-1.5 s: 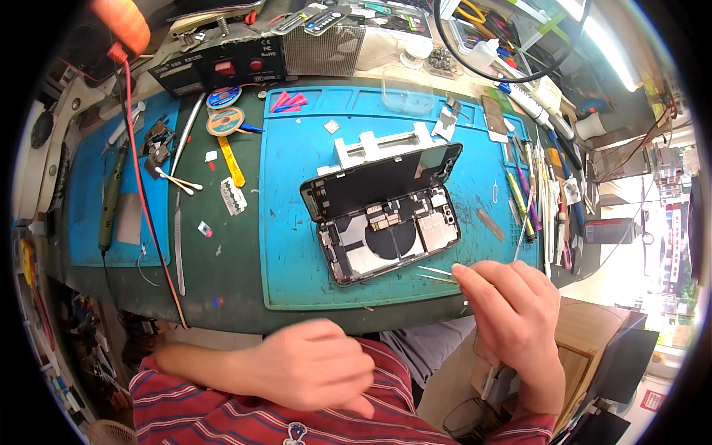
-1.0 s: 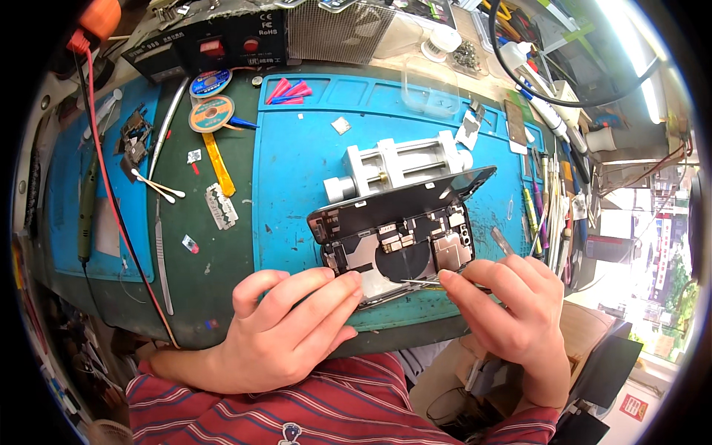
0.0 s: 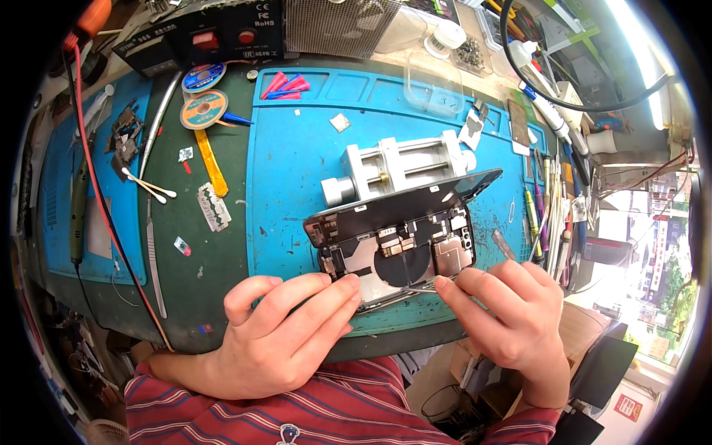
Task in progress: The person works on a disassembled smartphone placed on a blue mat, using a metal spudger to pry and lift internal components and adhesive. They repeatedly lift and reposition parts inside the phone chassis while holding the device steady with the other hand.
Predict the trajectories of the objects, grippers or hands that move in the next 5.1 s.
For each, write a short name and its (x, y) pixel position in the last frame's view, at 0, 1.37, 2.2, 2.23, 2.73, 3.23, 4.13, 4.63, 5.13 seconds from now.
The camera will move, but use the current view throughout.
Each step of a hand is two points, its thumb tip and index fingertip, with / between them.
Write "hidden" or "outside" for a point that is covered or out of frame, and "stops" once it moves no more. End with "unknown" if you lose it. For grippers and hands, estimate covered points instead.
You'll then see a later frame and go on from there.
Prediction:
right hand: (463, 301)/(450, 281) (466, 309)/(450, 281) (463, 313)/(439, 279) (463, 313)/(439, 279) (454, 317)/(441, 292) (450, 312)/(444, 288) (468, 322)/(449, 286) (459, 321)/(447, 287) (459, 324)/(438, 281)

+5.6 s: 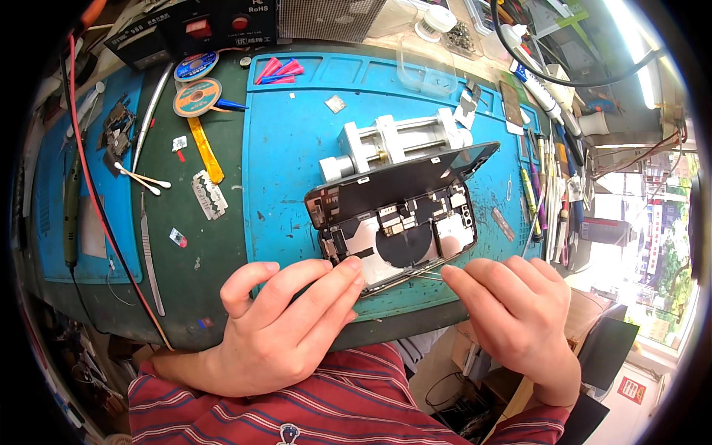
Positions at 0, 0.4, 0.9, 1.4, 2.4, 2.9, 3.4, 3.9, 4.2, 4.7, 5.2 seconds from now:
metal tweezers: (432, 276) (429, 275) (424, 276) (422, 274) (422, 271) (440, 275) (407, 259) (388, 326) (386, 347) (428, 303) (404, 259)
left hand: (330, 316)/(347, 279) (329, 317)/(347, 280) (329, 317)/(347, 280) (335, 311)/(346, 282) (330, 310)/(347, 278) (327, 307)/(346, 276) (327, 305)/(340, 277) (333, 328)/(357, 315) (334, 343)/(356, 343) (338, 366)/(342, 370) (332, 321)/(350, 292)
right hand: (473, 304)/(456, 267) (469, 299)/(455, 271) (460, 296)/(449, 272) (459, 303)/(447, 270) (463, 301)/(449, 266) (463, 297)/(460, 274) (445, 291)/(431, 256) (429, 324)/(414, 305) (417, 347)/(407, 330) (436, 316)/(448, 295) (445, 286)/(426, 249)

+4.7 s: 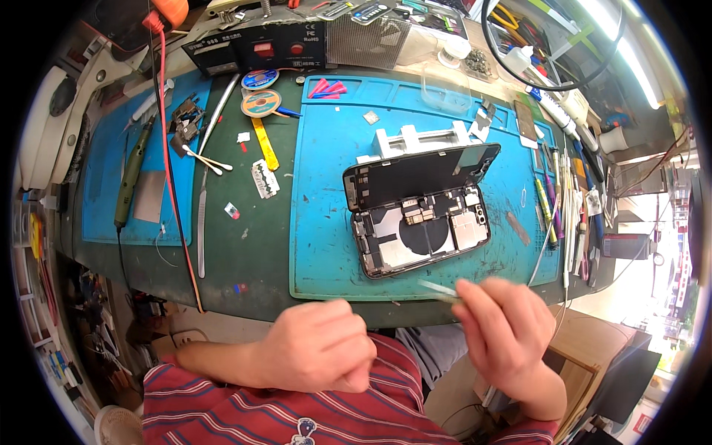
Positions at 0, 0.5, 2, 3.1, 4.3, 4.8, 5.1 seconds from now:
metal tweezers: (444, 293) (425, 253) (427, 251) (430, 251) (428, 251) stops
left hand: (355, 349)/(358, 351) (356, 305)/(375, 273) (359, 304)/(375, 266) (355, 295)/(374, 261) unknown
right hand: (452, 308)/(462, 283) (462, 282)/(444, 243) (459, 277)/(441, 242) (453, 267)/(449, 246) (454, 270)/(445, 246) (458, 278)/(442, 248) (452, 279)/(441, 252)

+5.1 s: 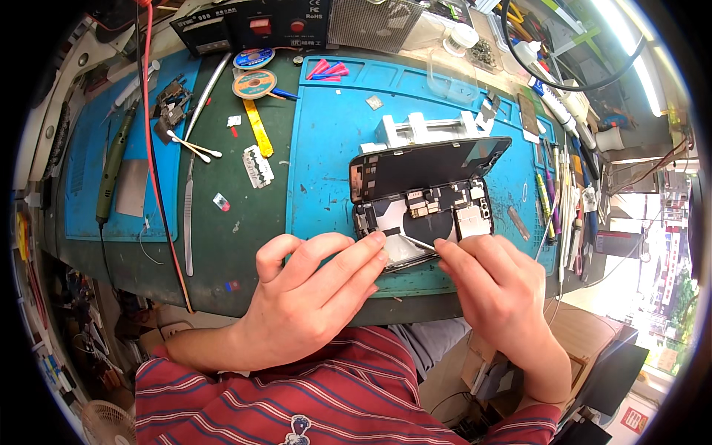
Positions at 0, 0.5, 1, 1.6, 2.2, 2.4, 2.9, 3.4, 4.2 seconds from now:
metal tweezers: (424, 245) (423, 243) (424, 243) (421, 244) (417, 243) (415, 243) (436, 250) (443, 242) (429, 250)
right hand: (453, 273)/(443, 246) (455, 270)/(441, 239) (457, 270)/(439, 237) (450, 278)/(436, 244) (450, 278)/(429, 237) (455, 277)/(426, 243) (453, 274)/(404, 240) (457, 264)/(412, 228) (447, 282)/(409, 244)

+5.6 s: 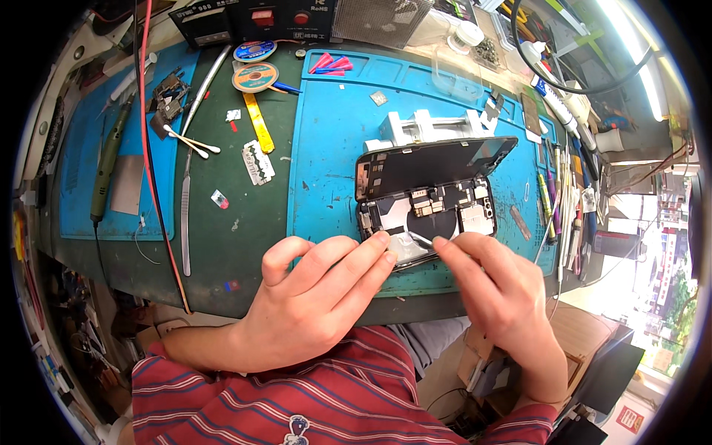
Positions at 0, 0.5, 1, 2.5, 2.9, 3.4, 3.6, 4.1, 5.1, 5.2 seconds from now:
metal tweezers: (424, 239) (415, 249) (410, 246) (441, 242) (422, 251) (410, 248) (440, 258) (440, 249) (410, 250) (436, 262)
right hand: (459, 275)/(441, 235) (451, 285)/(430, 241) (449, 290)/(426, 242) (447, 271)/(415, 233) (457, 284)/(437, 246) (451, 276)/(427, 244) (449, 277)/(412, 248) (451, 268)/(407, 239) (448, 286)/(425, 247) (443, 284)/(412, 249)

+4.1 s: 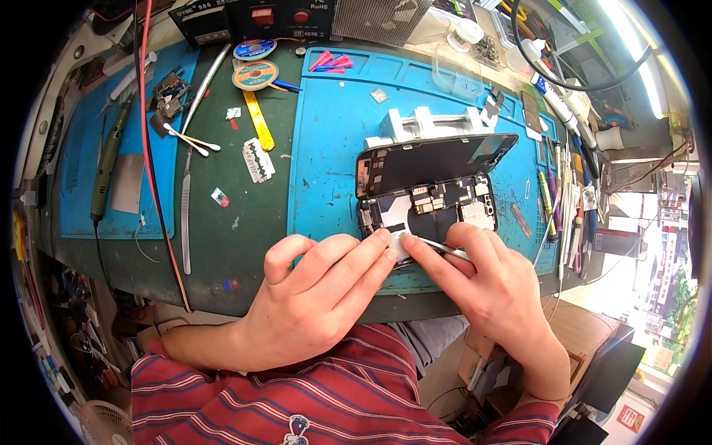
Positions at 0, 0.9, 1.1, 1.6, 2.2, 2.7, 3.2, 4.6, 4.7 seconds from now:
metal tweezers: (442, 247) (412, 247) (438, 260) (440, 251) (445, 248) (403, 241) (432, 250) (411, 245) (410, 248)
right hand: (453, 266)/(409, 237) (450, 284)/(427, 245) (444, 283)/(414, 247) (454, 271)/(406, 240) (455, 270)/(418, 233) (443, 285)/(416, 239) (446, 282)/(400, 240) (440, 289)/(427, 246) (442, 291)/(428, 245)

